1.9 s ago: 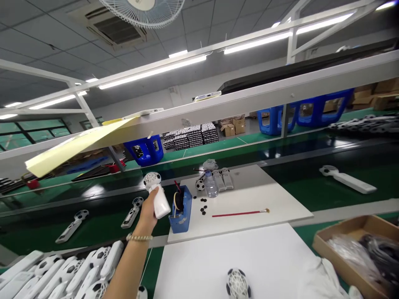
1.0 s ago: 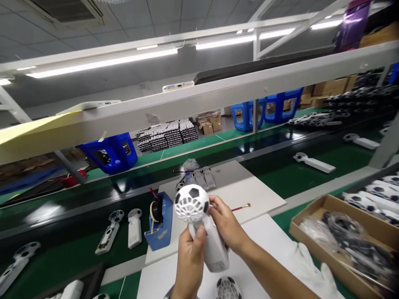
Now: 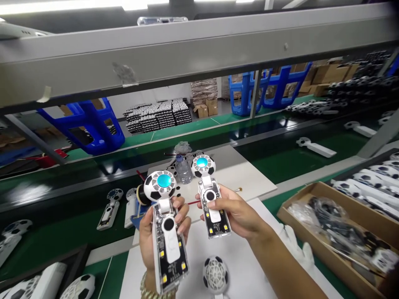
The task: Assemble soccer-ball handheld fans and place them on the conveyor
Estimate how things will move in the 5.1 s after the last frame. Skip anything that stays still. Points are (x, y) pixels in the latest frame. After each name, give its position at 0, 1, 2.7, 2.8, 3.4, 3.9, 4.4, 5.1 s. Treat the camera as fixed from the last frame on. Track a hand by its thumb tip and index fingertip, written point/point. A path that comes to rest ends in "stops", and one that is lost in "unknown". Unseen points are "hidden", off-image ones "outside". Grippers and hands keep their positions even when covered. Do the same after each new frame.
soccer-ball handheld fan: (166, 233) (163, 216) (154, 224) (187, 226) (268, 139) (283, 150) (296, 161) (296, 161)
soccer-ball handheld fan: (211, 198) (220, 198) (321, 152) stops
soccer-ball handheld fan: (110, 208) (110, 208) (110, 208) (110, 208) hidden hidden hidden (226, 186)
soccer-ball handheld fan: (131, 208) (131, 208) (131, 208) (131, 208) (131, 208) (108, 212) (86, 216) (177, 204)
left hand: (156, 207)/(168, 202) (151, 202)/(164, 191) (184, 214)/(175, 219) (199, 214)/(189, 220) (129, 196)/(122, 199) unknown
right hand: (207, 204)/(203, 189) (218, 191)/(203, 190) unknown

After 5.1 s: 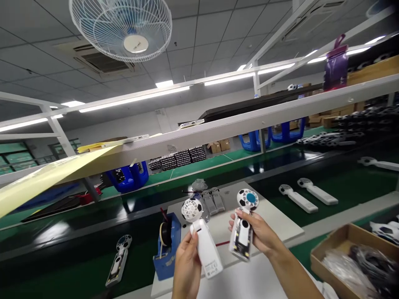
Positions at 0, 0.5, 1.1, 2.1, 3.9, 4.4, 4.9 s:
soccer-ball handheld fan: (244, 224) (236, 244) (229, 244) (221, 239) (293, 203) (304, 195) (304, 195)
soccer-ball handheld fan: (202, 238) (212, 247) (208, 252) (205, 248) (206, 238) (242, 231) (282, 201)
left hand: (199, 232)/(198, 225) (201, 239)/(208, 236) (194, 243)/(204, 243) (213, 241)/(202, 226) (218, 238)/(209, 232) (253, 235)/(242, 228) (144, 245)/(140, 243)
right hand: (234, 211)/(236, 214) (226, 228)/(224, 232) (230, 237)/(222, 233) (226, 234)/(220, 230) (283, 194)/(285, 193) (258, 271)/(241, 251) (275, 193)/(280, 198)

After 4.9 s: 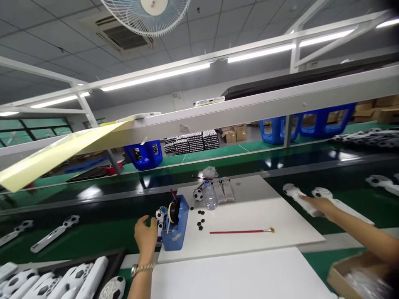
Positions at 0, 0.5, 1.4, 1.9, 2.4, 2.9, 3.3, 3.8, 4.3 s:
soccer-ball handheld fan: (302, 200) (306, 200) (326, 201) stops
soccer-ball handheld fan: (161, 223) (137, 215) (256, 231) (239, 221) (195, 231) (189, 244) (266, 178) (292, 197) (296, 203)
left hand: (153, 217)/(150, 215) (156, 215)/(153, 218) (267, 286)/(240, 231) (241, 256)/(209, 220) (195, 233)/(187, 218) (187, 210)/(195, 208) (223, 235)/(218, 221) (219, 236)/(218, 227) (218, 237)/(218, 230)

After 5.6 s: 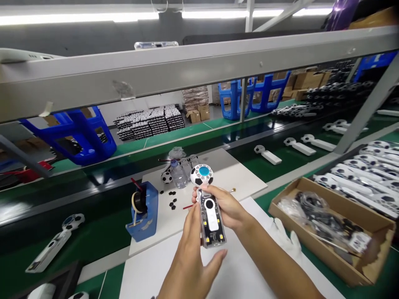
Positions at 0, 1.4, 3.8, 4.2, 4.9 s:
soccer-ball handheld fan: (209, 208) (200, 198) (283, 154) stops
soccer-ball handheld fan: (55, 243) (55, 243) hidden (163, 170) (234, 188)
left hand: (220, 247)/(198, 202) (207, 213)/(202, 199) unknown
right hand: (201, 185)/(195, 191) (202, 220)/(195, 181) (240, 162)/(235, 162) (221, 182)/(209, 172) (224, 171)/(211, 182)

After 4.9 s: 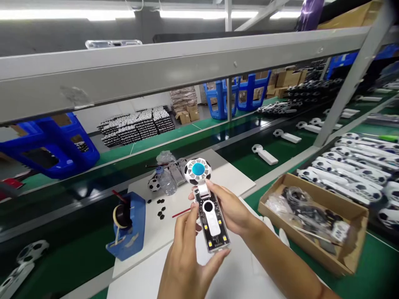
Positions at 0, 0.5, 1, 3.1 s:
soccer-ball handheld fan: (208, 206) (160, 236) (127, 294) (372, 143)
soccer-ball handheld fan: (24, 266) (24, 266) (24, 266) (78, 240)
left hand: (220, 245)/(197, 204) (195, 232)/(161, 205) (132, 215)/(154, 203) (89, 231)/(91, 236)
right hand: (206, 180)/(192, 193) (177, 244)/(168, 213) outside/(157, 266) (252, 171)/(253, 156)

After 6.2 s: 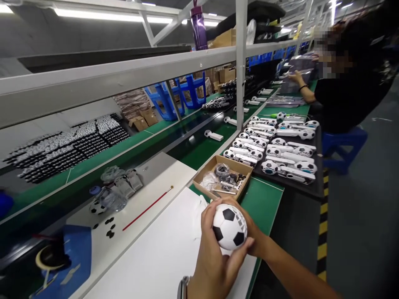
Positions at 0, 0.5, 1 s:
soccer-ball handheld fan: (229, 227) (225, 241) (200, 241)
left hand: (246, 238)/(218, 204) (246, 254)/(215, 212) (214, 243)/(185, 211)

